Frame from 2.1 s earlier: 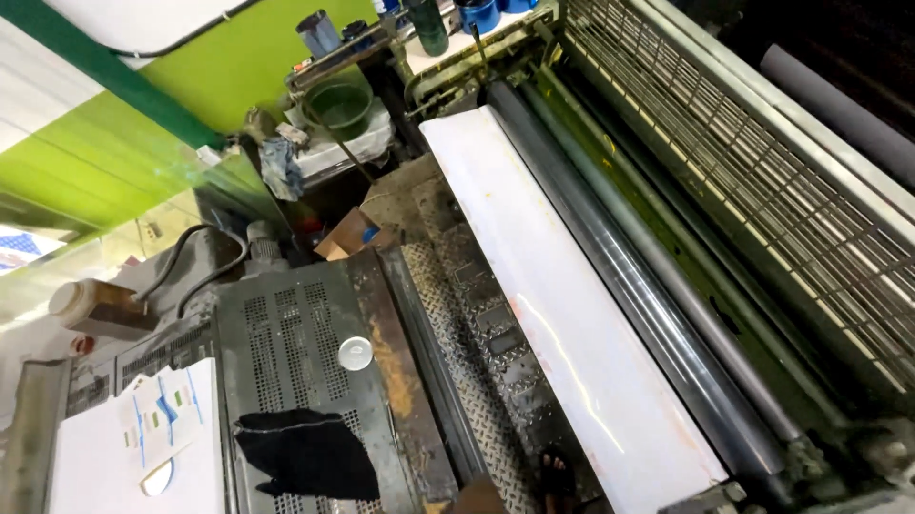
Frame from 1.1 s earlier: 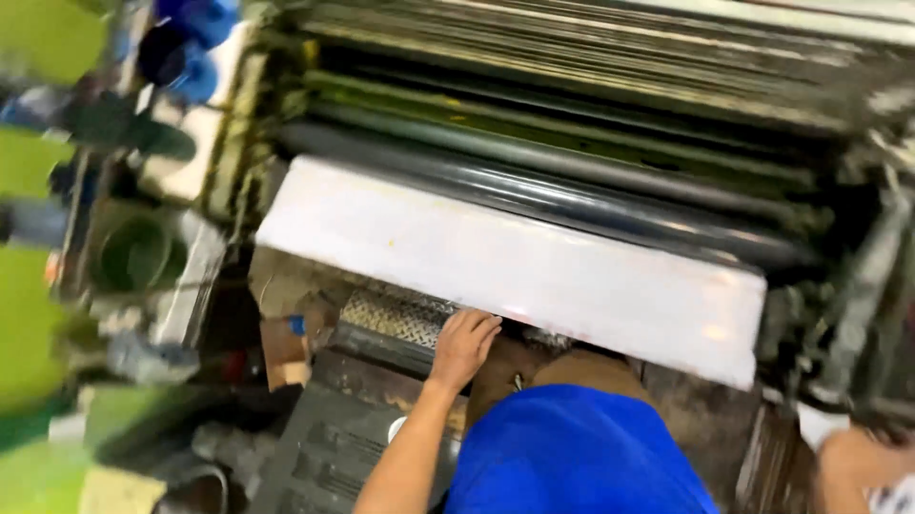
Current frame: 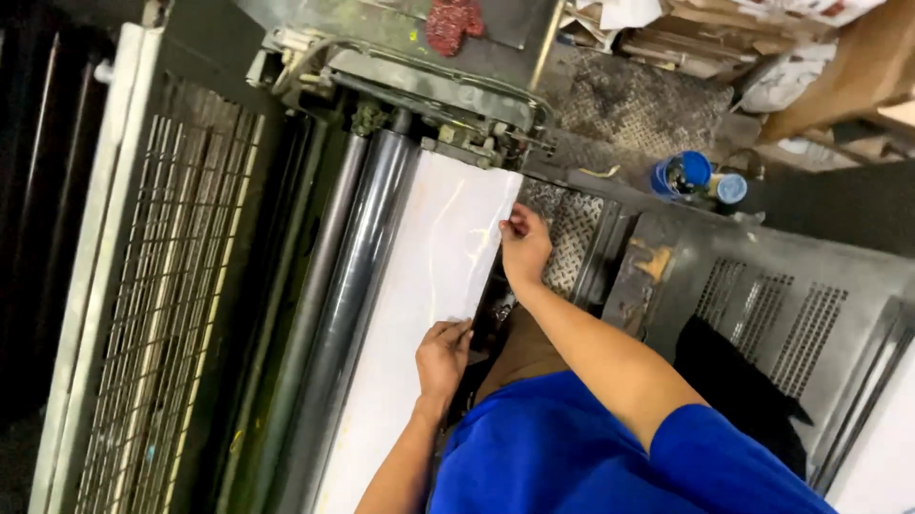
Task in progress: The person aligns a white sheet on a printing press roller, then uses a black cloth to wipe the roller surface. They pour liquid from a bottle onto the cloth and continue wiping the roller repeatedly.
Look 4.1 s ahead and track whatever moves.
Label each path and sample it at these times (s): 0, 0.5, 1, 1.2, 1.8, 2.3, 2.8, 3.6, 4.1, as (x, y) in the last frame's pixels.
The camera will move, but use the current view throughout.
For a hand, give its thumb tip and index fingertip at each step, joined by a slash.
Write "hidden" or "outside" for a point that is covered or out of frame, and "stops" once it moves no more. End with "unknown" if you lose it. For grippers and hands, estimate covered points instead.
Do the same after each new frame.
long white sheet: (415, 336) (430, 336) (446, 336) (447, 336) (447, 330) (461, 331) (452, 329) (417, 299) (415, 297)
left hand: (472, 334)/(472, 325) (475, 336)/(475, 324) (470, 335)/(469, 324) (465, 332)/(463, 321) (461, 325)/(459, 314) (489, 330)/(492, 324) (504, 306)/(493, 303) (506, 252)/(505, 241) (507, 248)/(512, 231)
right hand: (500, 225)/(513, 210) (509, 212)/(519, 198) (507, 179)/(507, 169) (512, 176)/(515, 168) (511, 169)/(507, 163) (537, 178)/(536, 178) (528, 180)/(530, 171) (518, 214)/(525, 207) (515, 216)/(516, 204)

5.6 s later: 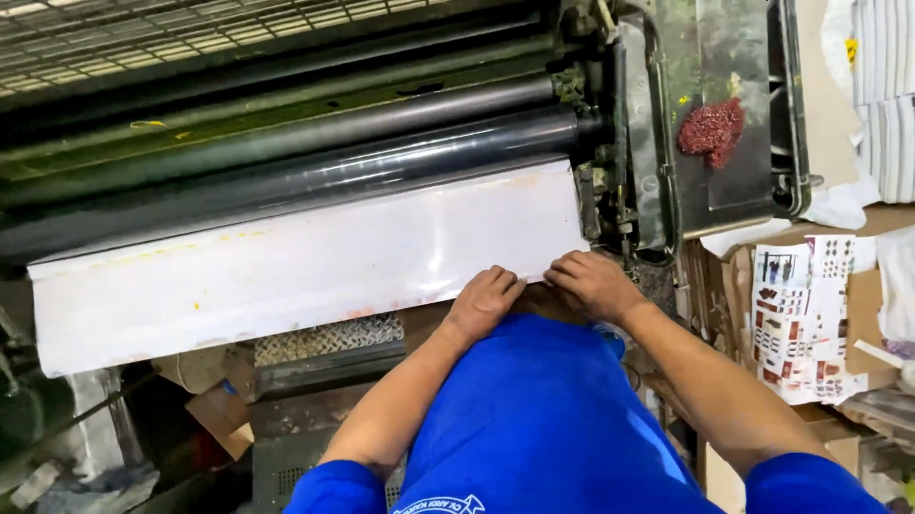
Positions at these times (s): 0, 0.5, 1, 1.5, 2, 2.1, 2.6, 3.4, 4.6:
long white sheet: (317, 267) (322, 270) (320, 271) (321, 268) (315, 273) (309, 275) (312, 266) (320, 239) (315, 237)
left hand: (518, 290)/(523, 284) (521, 286)/(523, 280) (520, 282)/(518, 285) (520, 282)/(519, 277) (516, 274)/(515, 270) (514, 273)/(511, 269) (440, 289)/(438, 283) (440, 276)/(413, 255) (440, 260)/(404, 209)
right hand: (556, 285)/(547, 275) (557, 284)/(545, 275) (551, 280)/(556, 282) (557, 273)/(560, 272) (555, 266)/(560, 265) (550, 266)/(554, 267) (531, 265)/(530, 260) (495, 271)/(476, 264) (493, 274)/(465, 235)

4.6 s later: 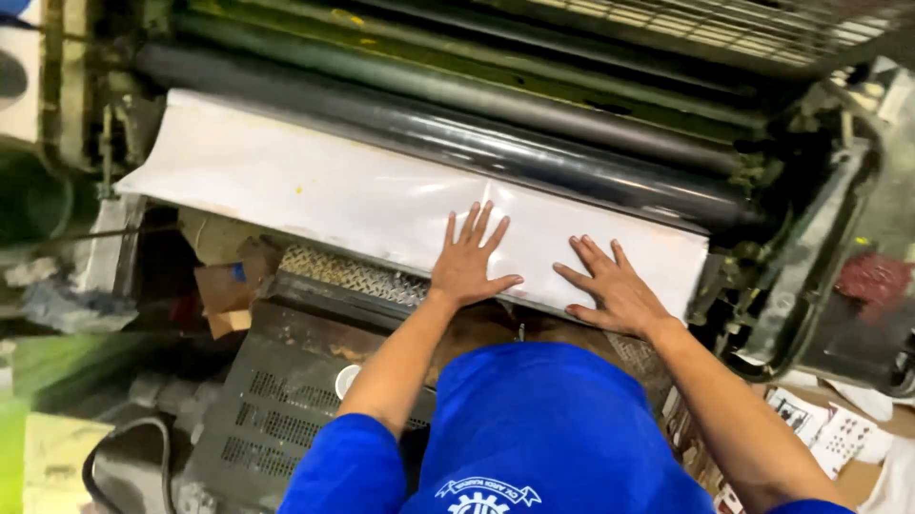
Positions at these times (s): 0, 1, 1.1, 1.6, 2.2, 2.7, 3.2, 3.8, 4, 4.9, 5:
long white sheet: (417, 211) (426, 200) (420, 198) (401, 182) (403, 178) (398, 180) (397, 178) (401, 182) (400, 178) (391, 176) (391, 175)
left hand: (524, 280)/(507, 218) (301, 116)/(267, 84) (299, 106)/(264, 78) (406, 243)/(402, 234) (442, 251)/(437, 244) (451, 259)/(447, 262) (442, 265)/(442, 265) (449, 259)/(442, 257) (456, 259)/(446, 248) (437, 244)/(362, 208) (435, 250)/(355, 214)
right hand: (567, 312)/(555, 266) (528, 292)/(526, 257) (527, 291)/(524, 256) (511, 278)/(502, 240) (501, 277)/(494, 237) (498, 278)/(491, 238) (500, 276)/(494, 237) (498, 275)/(492, 237) (497, 273)/(492, 234) (497, 265)/(492, 224) (496, 265)/(485, 230)

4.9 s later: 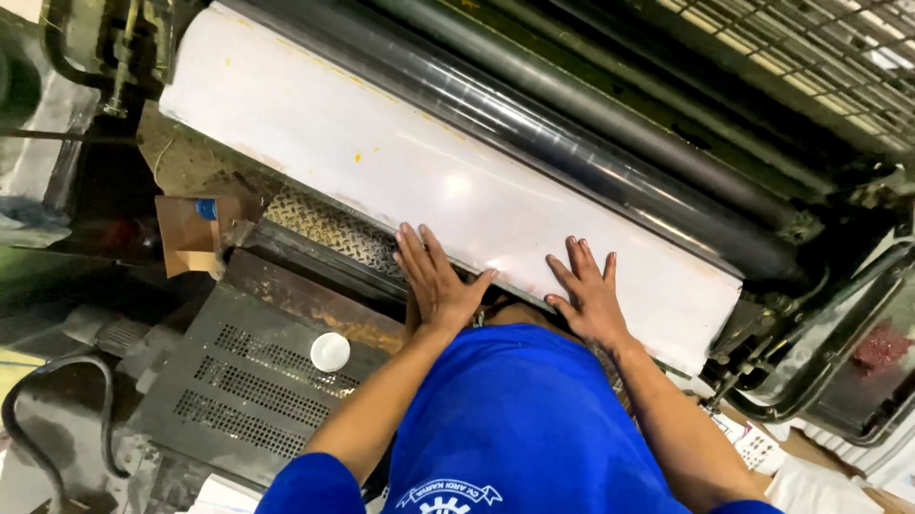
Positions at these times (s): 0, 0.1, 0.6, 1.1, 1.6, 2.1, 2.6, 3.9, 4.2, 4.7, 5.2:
long white sheet: (455, 196) (455, 195) (470, 195) (467, 199) (461, 201) (464, 200) (475, 196) (492, 208) (492, 207) (494, 211) (494, 216)
left hand: (492, 272)/(427, 225) (487, 277)/(416, 230) (463, 267)/(440, 238) (469, 270)/(472, 260) (482, 265)/(435, 228) (480, 261)/(403, 206) (467, 253)/(385, 203) (441, 231)/(436, 230) (441, 233)/(431, 240) (423, 221)/(411, 233) (407, 209)/(401, 223)
right hand: (545, 300)/(547, 259) (546, 300)/(540, 265) (555, 305)/(525, 286) (551, 304)/(522, 286) (547, 297)/(545, 254) (536, 299)/(510, 275) (529, 284)/(500, 267) (515, 271)/(484, 255) stops

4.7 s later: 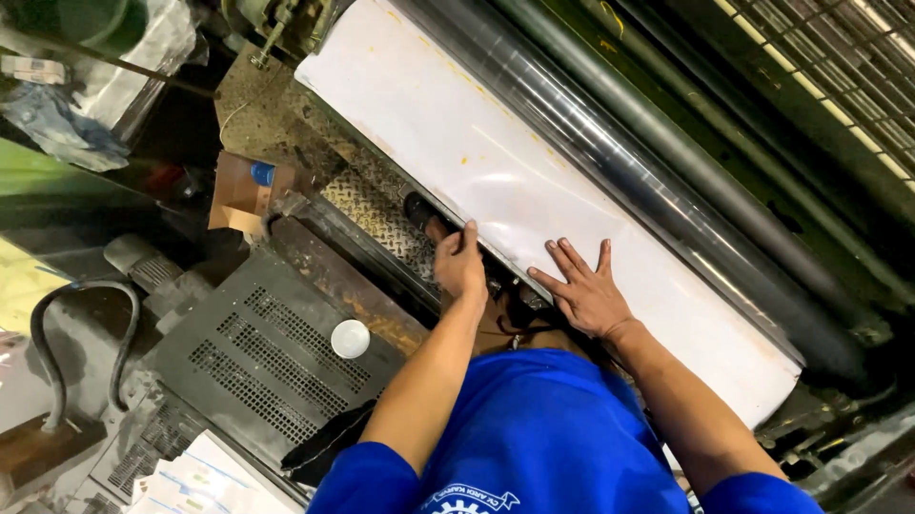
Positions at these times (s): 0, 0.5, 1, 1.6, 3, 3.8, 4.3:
long white sheet: (546, 228) (546, 233) (555, 242) (564, 241) (543, 215) (539, 220) (543, 213)
left hand: (474, 226)/(458, 236) (461, 212)/(451, 225) (442, 190)/(426, 197) (416, 161)/(400, 164) (364, 77)/(366, 89) (371, 79)/(366, 83) (417, 121)/(374, 80)
right hand: (557, 295)/(532, 273) (557, 297)/(533, 275) (561, 306)/(536, 284) (575, 319)/(550, 291) (575, 318)/(555, 292) (577, 327)/(554, 295) (576, 317)/(557, 286)

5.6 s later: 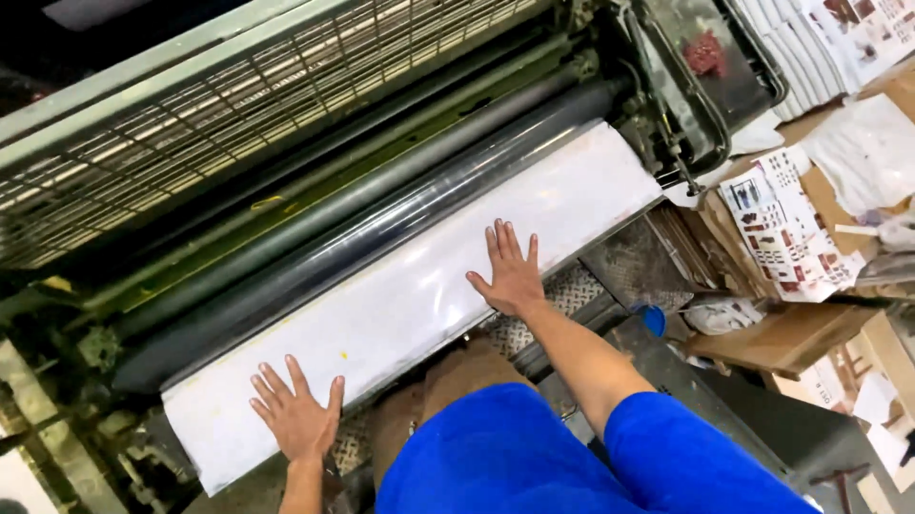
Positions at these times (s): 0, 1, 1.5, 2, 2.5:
long white sheet: (429, 297) (436, 313) (428, 322) (427, 341) (421, 326)
left hand: (340, 384)/(288, 361) (325, 367)/(273, 360) (316, 363)/(264, 348) (266, 375)/(242, 359) outside
right hand: (472, 275)/(493, 231) (461, 272)/(484, 241) (465, 277)/(490, 249) (430, 290)/(498, 259) (422, 282)/(488, 257)

